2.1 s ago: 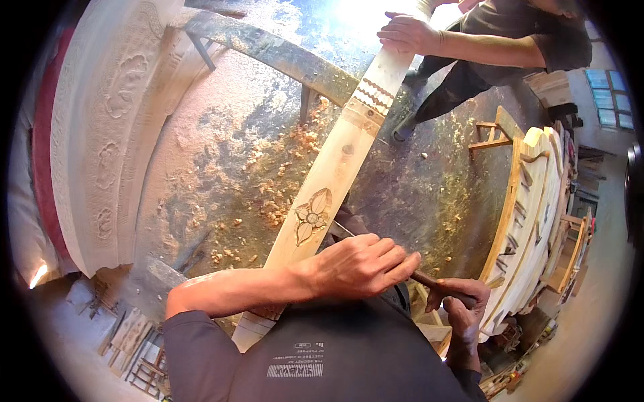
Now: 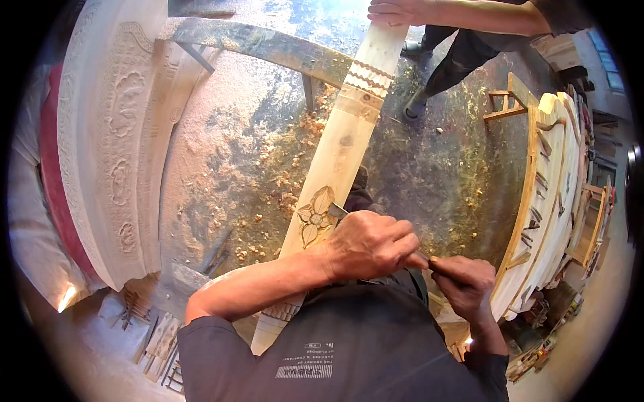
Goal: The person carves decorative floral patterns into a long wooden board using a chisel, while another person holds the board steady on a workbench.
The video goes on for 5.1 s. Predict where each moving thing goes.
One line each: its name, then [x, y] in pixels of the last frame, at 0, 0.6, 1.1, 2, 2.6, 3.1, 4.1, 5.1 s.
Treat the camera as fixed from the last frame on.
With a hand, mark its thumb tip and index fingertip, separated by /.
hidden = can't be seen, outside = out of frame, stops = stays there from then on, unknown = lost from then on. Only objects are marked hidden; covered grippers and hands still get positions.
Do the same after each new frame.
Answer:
long wooden-handled chisel: [402, 249] [403, 268] [413, 253] [413, 171] [403, 156] [409, 167] [401, 156] [394, 149]
left hand: [420, 265]/[398, 249] [401, 271]/[414, 258] [404, 259]/[423, 242] [408, 187]/[416, 148] [400, 178]/[399, 133] [404, 184]/[410, 141] [399, 179]/[401, 132] [394, 172]/[392, 128]
right hand: [435, 274]/[433, 261] [432, 288]/[432, 271] [448, 266]/[438, 252] [461, 159]/[439, 149] [450, 133]/[422, 125] [456, 147]/[434, 137] [450, 129]/[424, 121] [434, 120]/[413, 114]

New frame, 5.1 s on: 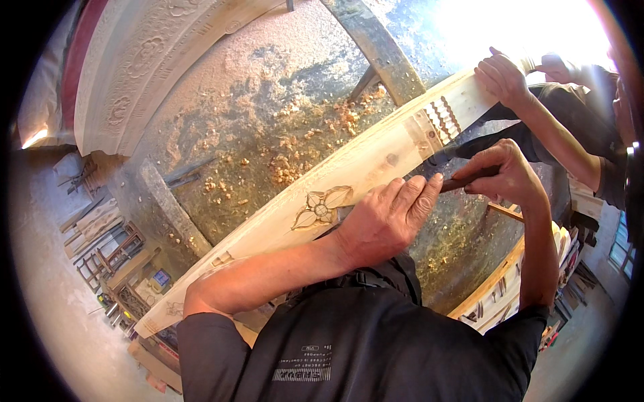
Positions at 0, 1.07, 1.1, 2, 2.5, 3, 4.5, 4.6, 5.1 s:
long wooden-handled chisel: [423, 191] [423, 195] [422, 195] [423, 212] [418, 209] [418, 212] [399, 270] [399, 270] [402, 260]
left hand: [411, 211]/[437, 174] [411, 215]/[439, 180] [411, 214]/[439, 179] [414, 228]/[441, 197] [412, 222]/[439, 194] [412, 226]/[437, 197] [403, 291]/[407, 269] [404, 292]/[407, 269] [407, 280]/[412, 259]
right hand: [469, 190]/[456, 173] [470, 195]/[458, 179] [469, 194]/[458, 178] [468, 218]/[458, 201] [461, 211]/[452, 194] [462, 217]/[453, 202] [418, 302]/[420, 282] [420, 303]/[420, 283] [424, 286]/[424, 267]

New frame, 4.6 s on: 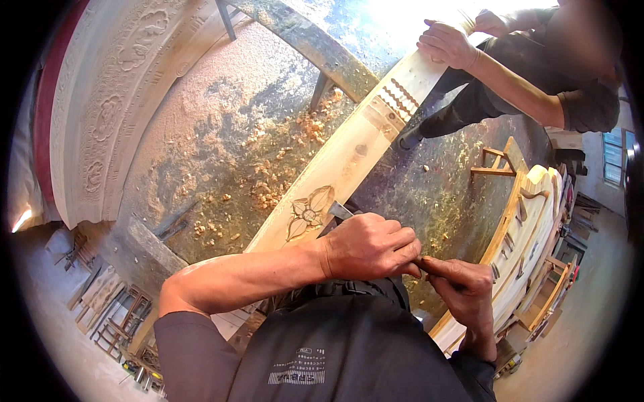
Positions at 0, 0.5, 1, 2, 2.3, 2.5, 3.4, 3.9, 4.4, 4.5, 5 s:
long wooden-handled chisel: [401, 252] [400, 242] [404, 238] [408, 230] [407, 237] [408, 235] [410, 212] [402, 266] [403, 231] [404, 227] [408, 207]
left hand: [412, 271]/[408, 249] [411, 259]/[409, 238] [406, 248]/[416, 232] [409, 239]/[430, 222] [406, 245]/[430, 228] [406, 244]/[430, 227] [404, 227]/[428, 204] [401, 274]/[426, 260] [398, 244]/[425, 223] [397, 239]/[425, 215] [397, 220]/[425, 195]
right hand: [431, 277]/[425, 258] [429, 260]/[424, 242] [436, 258]/[428, 241] [449, 250]/[437, 231] [444, 257]/[436, 239] [443, 254]/[435, 237] [448, 228]/[434, 209] [426, 287]/[423, 264] [436, 250]/[433, 232] [439, 242]/[433, 225] [447, 218]/[437, 202]

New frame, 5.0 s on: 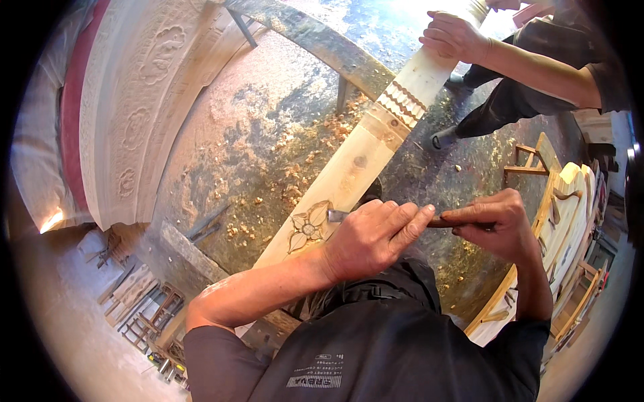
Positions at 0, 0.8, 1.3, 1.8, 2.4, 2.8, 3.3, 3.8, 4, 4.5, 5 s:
long wooden-handled chisel: [415, 220] [412, 241] [395, 284] [357, 318] [352, 324] [345, 327] [329, 319] [329, 311] [328, 312] [330, 314] [327, 323]
left hand: [403, 233]/[431, 208] [408, 252]/[434, 230] [383, 288]/[411, 276] [354, 334]/[356, 318] [361, 294]/[367, 291] [357, 307]/[367, 305] [350, 326]/[332, 312] [350, 320]/[329, 305] [349, 321]/[329, 307] [350, 323]/[332, 307] [354, 323]/[335, 307]
right hand: [459, 231]/[447, 214] [453, 255]/[446, 235] [424, 305]/[420, 286] [373, 351]/[371, 337] [345, 361]/[352, 367] [338, 366]/[345, 368] [302, 367]/[325, 367] [301, 362]/[320, 358] [302, 364]/[319, 357] [306, 386]/[325, 378] outside/[309, 382]

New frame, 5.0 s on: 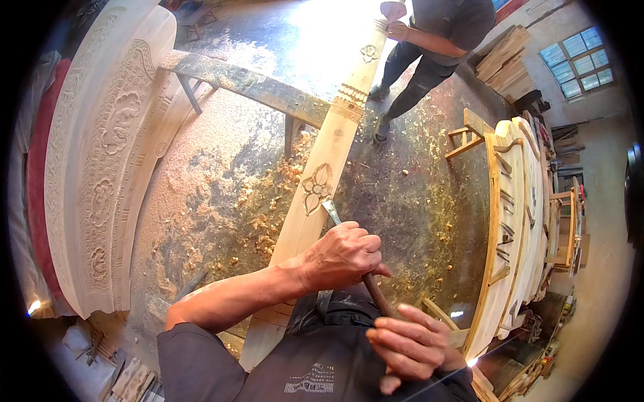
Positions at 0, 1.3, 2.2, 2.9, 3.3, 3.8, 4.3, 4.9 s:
left hand: [384, 275]/[361, 266] [384, 279]/[360, 270] [385, 275]/[361, 265] [386, 273]/[366, 265] [387, 272]/[366, 264] [387, 272]/[367, 264] [385, 268]/[367, 261] [385, 261]/[365, 256]
right hand: [376, 388]/[378, 343] [376, 377]/[387, 341] [355, 353]/[369, 324] [373, 344]/[378, 329] [383, 354]/[389, 329] [394, 368]/[391, 322] [398, 368]/[398, 322] [394, 353]/[393, 313]

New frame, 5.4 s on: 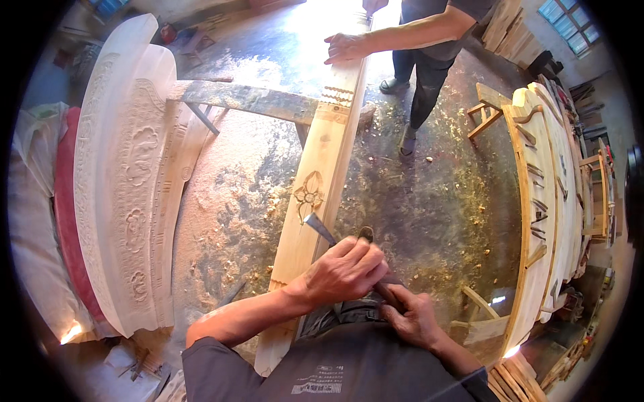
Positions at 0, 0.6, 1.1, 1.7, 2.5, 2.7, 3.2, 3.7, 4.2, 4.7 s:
long wooden-handled chisel: [364, 273] [412, 247] [384, 271] [358, 269] [355, 270] [353, 269] stops
left hand: [381, 269]/[377, 254] [377, 313]/[387, 293] [378, 274]/[386, 260] [359, 262]/[351, 253] [354, 261]/[346, 261] [366, 261]/[345, 262] [361, 255]/[345, 257] [367, 267]/[348, 264] stops
right hand: [385, 307]/[386, 291] [418, 284]/[413, 278] [403, 318]/[404, 288] [360, 334]/[369, 315] [360, 326]/[365, 313] [359, 322]/[361, 315] [348, 319]/[355, 315] [346, 331]/[365, 324] [345, 330]/[358, 322] [348, 326]/[358, 319]

